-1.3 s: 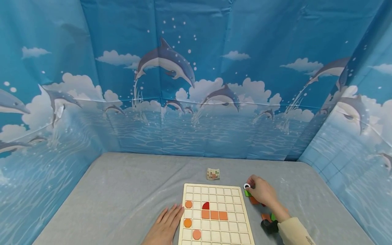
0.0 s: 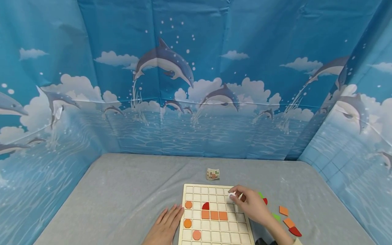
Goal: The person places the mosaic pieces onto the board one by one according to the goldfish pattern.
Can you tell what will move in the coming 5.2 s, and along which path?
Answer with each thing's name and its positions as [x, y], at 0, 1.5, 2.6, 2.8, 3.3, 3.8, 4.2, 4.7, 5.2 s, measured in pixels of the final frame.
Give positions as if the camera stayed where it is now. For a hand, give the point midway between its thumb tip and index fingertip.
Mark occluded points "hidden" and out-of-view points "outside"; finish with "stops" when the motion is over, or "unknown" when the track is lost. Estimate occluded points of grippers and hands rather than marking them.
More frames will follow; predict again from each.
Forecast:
white round eye piece with black center: [232, 195] [206, 225] stops
right hand: [235, 195] [211, 224] [213, 223] [212, 223] [212, 224] [217, 225] [232, 219] [257, 218] [266, 218]

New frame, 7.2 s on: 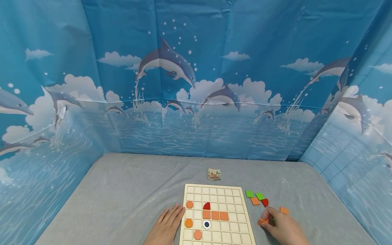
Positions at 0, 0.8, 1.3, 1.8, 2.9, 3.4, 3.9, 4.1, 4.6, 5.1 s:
orange square tile: [263, 223] [247, 217] [228, 225] [218, 225] stops
right hand: [267, 222] [252, 219] [235, 225] [225, 225] [224, 224] [224, 225] [225, 226] [226, 225] [241, 212] [256, 202]

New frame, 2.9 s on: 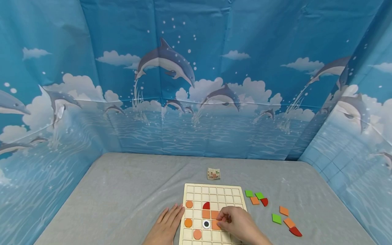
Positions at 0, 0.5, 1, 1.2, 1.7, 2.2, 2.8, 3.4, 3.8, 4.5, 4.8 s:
orange square tile: [255, 200] [255, 200] [255, 200] [255, 200] [255, 200] [255, 201] [254, 202] [254, 207] [254, 210] [240, 216] [231, 222]
right hand: [223, 224] [223, 225] [224, 226] [226, 225] [240, 211] [255, 202] [259, 204] [258, 209] [259, 211] [245, 216] [237, 221]

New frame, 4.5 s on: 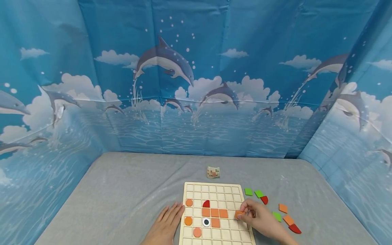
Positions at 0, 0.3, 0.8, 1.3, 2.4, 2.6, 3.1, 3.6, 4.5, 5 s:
orange square tile: [239, 214] [231, 220] [227, 222] stops
red quarter-circle tile: [265, 199] [265, 199] [265, 199] [265, 199] [265, 199] [265, 199] [265, 199] [265, 200] [260, 205] [259, 206]
right hand: [244, 214] [236, 219] [232, 220] [232, 221] [232, 224] [232, 223] [253, 209] [267, 202] [264, 207] [264, 208]

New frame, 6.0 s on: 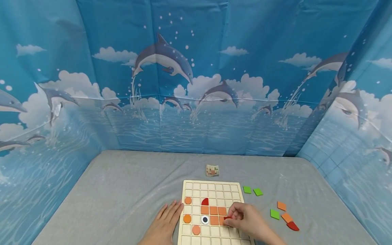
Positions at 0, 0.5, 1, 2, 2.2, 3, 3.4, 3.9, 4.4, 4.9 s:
red quarter-circle tile: [228, 218] [210, 223] [205, 229] [206, 229] [206, 226] stops
right hand: [232, 219] [215, 226] [212, 229] [214, 232] [214, 231] [222, 222] [247, 208] [286, 201] [287, 203] [288, 203]

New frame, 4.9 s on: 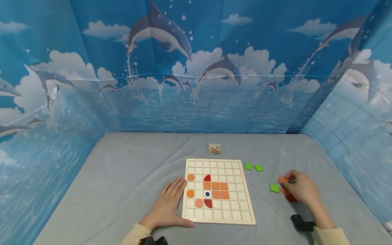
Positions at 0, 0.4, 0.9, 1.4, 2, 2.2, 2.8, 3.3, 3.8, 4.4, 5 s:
orange square tile: [282, 180] [278, 180] [242, 185] [222, 200] [216, 202] stops
right hand: [289, 182] [285, 183] [249, 189] [228, 202] [223, 203] [224, 202] [223, 202] [223, 204] [222, 205] [248, 194] [286, 188]

